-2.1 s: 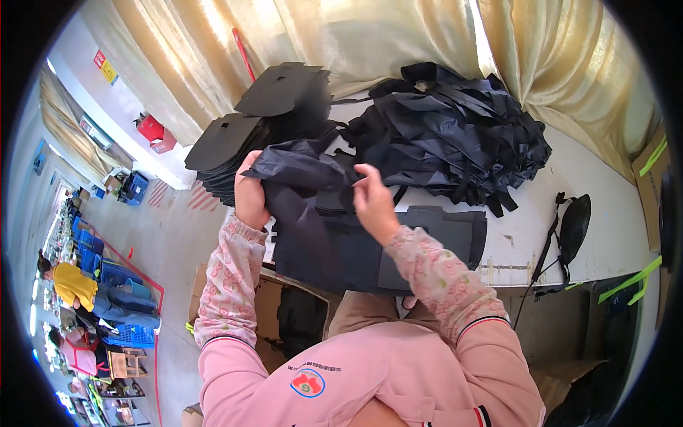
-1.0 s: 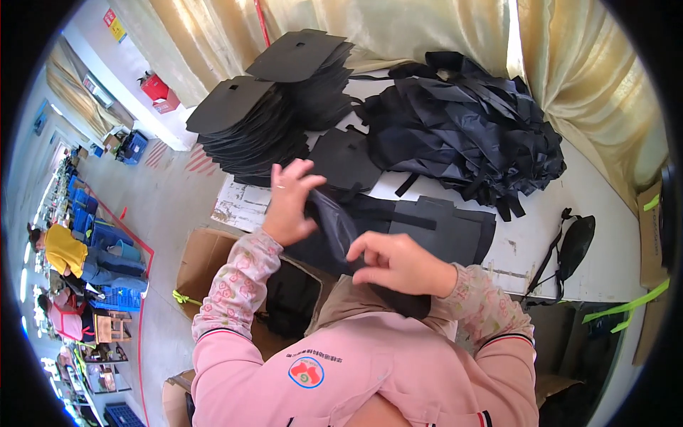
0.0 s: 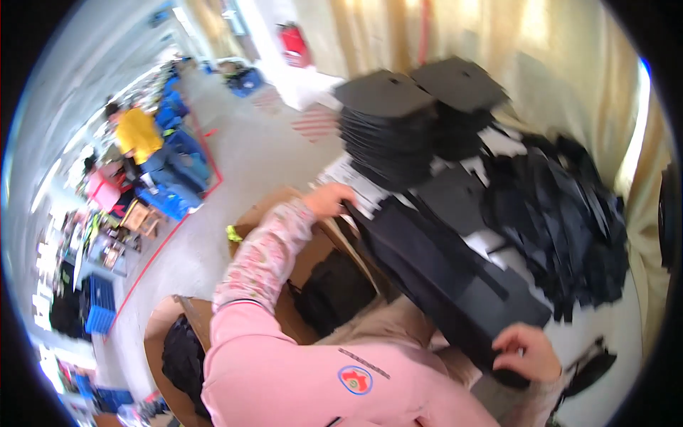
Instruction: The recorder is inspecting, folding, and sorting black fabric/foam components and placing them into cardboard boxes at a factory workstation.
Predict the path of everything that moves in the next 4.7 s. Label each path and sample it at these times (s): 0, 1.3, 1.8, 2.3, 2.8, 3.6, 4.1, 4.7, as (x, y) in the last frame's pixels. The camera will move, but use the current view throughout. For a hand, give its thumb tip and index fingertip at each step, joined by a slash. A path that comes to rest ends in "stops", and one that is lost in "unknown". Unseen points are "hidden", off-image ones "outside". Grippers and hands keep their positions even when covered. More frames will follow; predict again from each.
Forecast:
black fabric piece with strap: (425, 286) (445, 278) (449, 285) (451, 283) (441, 279) (442, 278) (436, 295) (387, 228)
black slotted foam panel: (454, 200) (454, 200) (454, 200) (452, 194) (450, 191) (458, 169) (486, 247) (473, 288)
left hand: (345, 217)/(354, 208) (437, 217)/(425, 220) (444, 230)/(452, 207) (440, 224)/(446, 206) (435, 220)/(443, 204) (415, 188)/(427, 175) (421, 256)/(454, 250) (495, 269)/(494, 262)
right hand: (494, 365)/(499, 348) (484, 292)/(497, 262) (489, 259)/(487, 258) (492, 257)/(488, 256) (478, 257)/(475, 256) (491, 246)/(490, 248) (493, 240)/(496, 235) (517, 280)/(511, 263)

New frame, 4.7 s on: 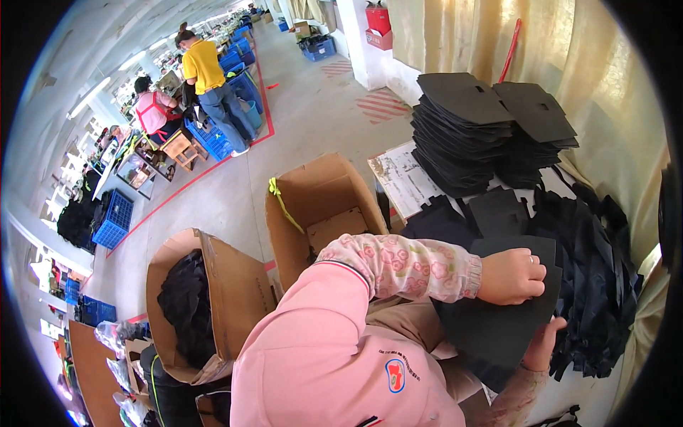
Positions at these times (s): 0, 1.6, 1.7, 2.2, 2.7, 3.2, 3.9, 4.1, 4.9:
black fabric piece with strap: (440, 227) (514, 306) stops
black slotted foam panel: (502, 312) (494, 341) stops
black fabric piece with strap: hidden hidden hidden hidden hidden (589, 293) (586, 267) (585, 274) (570, 294)
left hand: (526, 300)/(529, 293) (506, 331)/(521, 332) (506, 331)/(521, 333) (511, 332)/(531, 334) (476, 350)/(511, 332) (483, 344)/(514, 328) (573, 273)/(583, 243) (567, 285)/(581, 252) (553, 321)/(593, 263)
right hand: (538, 319)/(539, 302) (525, 346)/(544, 327) (525, 346)/(543, 328) (527, 348)/(545, 330) (548, 342)/(557, 338) (587, 310)/(592, 306) (568, 298)/(600, 272) (576, 292)/(590, 280) (574, 308)/(595, 292)

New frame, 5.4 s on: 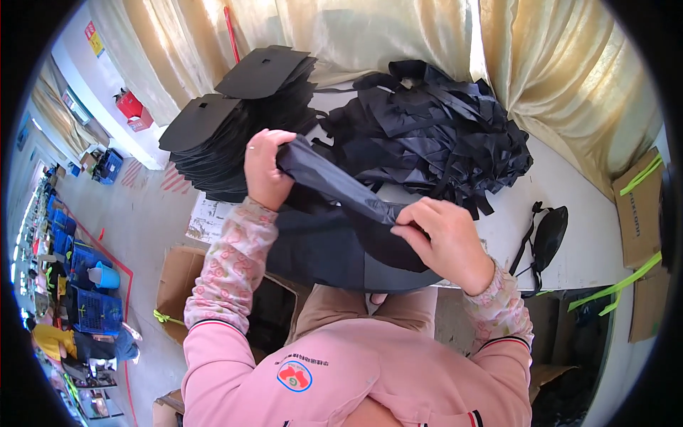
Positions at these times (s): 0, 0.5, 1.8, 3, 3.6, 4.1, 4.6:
black fabric piece with strap: (347, 201) (344, 265) (338, 249) (325, 240) (330, 238) (349, 250) (393, 254)
black slotted foam panel: (305, 173) (305, 173) (305, 173) (313, 174) (287, 143) (333, 199) (334, 223)
left hand: (294, 156)/(292, 136) (235, 234)/(236, 226) (277, 244)/(270, 233) (309, 206)/(309, 183) (268, 179)/(272, 163) (292, 237)/(309, 209) (335, 202)/(336, 192)
right hand: (403, 231)/(411, 225) (431, 279)/(422, 267) unknown

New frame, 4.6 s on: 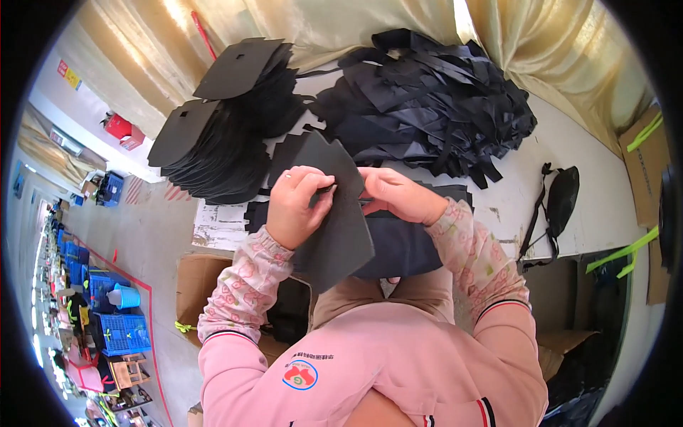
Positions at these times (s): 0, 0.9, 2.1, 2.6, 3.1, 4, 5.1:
black fabric piece with strap: (393, 248) (379, 221) (379, 221) (379, 221) (379, 221) (379, 221) hidden
black slotted foam panel: (333, 213) (400, 230) (391, 233) (408, 229) (408, 229) (408, 229) hidden
black fabric piece with strap: hidden hidden hidden hidden (426, 107) (350, 137) (355, 232)
left hand: (330, 191)/(329, 181) (220, 210)/(215, 204) (399, 208)/(414, 185) unknown
right hand: (359, 184)/(346, 183) (425, 207)/(420, 185) (424, 208)/(415, 180) (447, 171)/(451, 161) (451, 123)/(449, 115) (394, 136)/(394, 122) (435, 206)/(440, 192)

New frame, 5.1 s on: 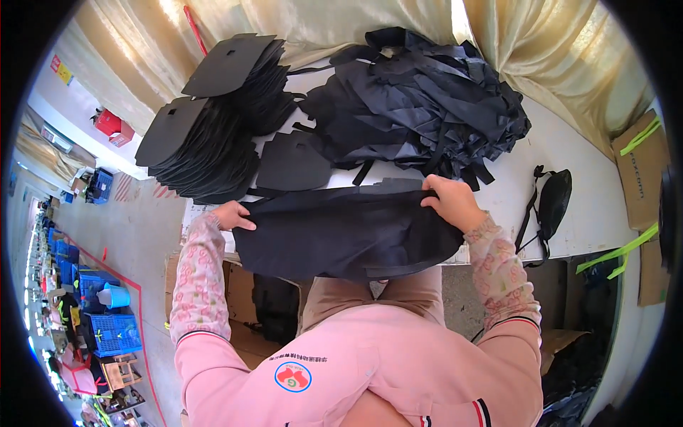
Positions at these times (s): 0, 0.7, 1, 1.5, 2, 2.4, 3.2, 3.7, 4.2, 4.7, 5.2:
black fabric piece with strap: (344, 233) (328, 229) (329, 236) (333, 234) (331, 235) (332, 235) (331, 235) (345, 247) (387, 251) (318, 242) (353, 245)
black slotted foam panel: (292, 162) (292, 162) (292, 162) (296, 160) (293, 160) (295, 160) (258, 128) (325, 190) (330, 225) (374, 229) (398, 232)
left hand: (255, 229)/(250, 226) (272, 186)/(270, 192) (298, 149)/(291, 149) (295, 193)/(292, 175) (295, 189)/(289, 172) (296, 192)/(292, 176) (234, 166)/(239, 146) (269, 232)/(294, 203) (321, 196)/(320, 185) (204, 190)/(204, 189) (275, 186)/(271, 169)
right hand: (426, 207)/(431, 193) (373, 228)/(366, 189) (329, 201)/(328, 194) (347, 201)/(347, 204) (343, 202)/(341, 209) (343, 205)/(342, 212) (348, 191)/(350, 191) (344, 171)/(345, 168) (349, 189)/(335, 200) (398, 205)/(385, 185) (417, 215)/(409, 185)

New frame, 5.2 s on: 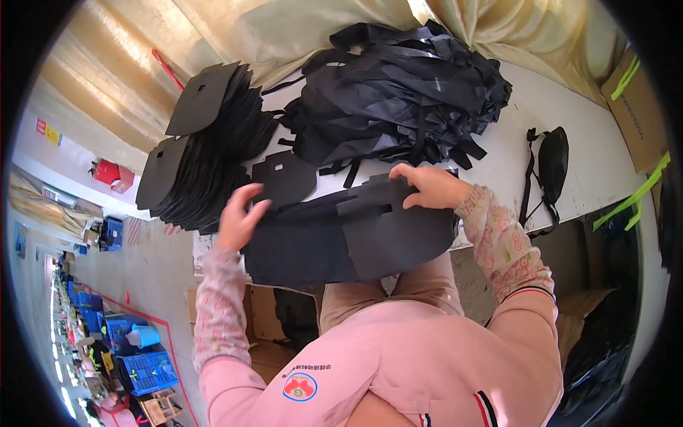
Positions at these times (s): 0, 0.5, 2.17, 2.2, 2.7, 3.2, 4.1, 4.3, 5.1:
black fabric piece with strap: hidden hidden (345, 113) (343, 111) (293, 142) (319, 140) (307, 173) (281, 216) (351, 239)
left hand: (267, 204)/(260, 189) (381, 216)/(395, 196) (363, 164)/(345, 142) (350, 154)/(338, 140) (260, 135)/(261, 117) (362, 173)/(291, 123) (240, 192)/(233, 178) (208, 239)/(210, 224) (284, 235)/(268, 236)
right hand: (409, 205)/(396, 177) (405, 212)/(391, 183) (353, 160)/(340, 142) (343, 169)/(330, 147) (345, 185)/(302, 141) (376, 138)/(354, 125) (429, 151)/(410, 137) (416, 186)/(399, 181) (404, 201)/(390, 183)

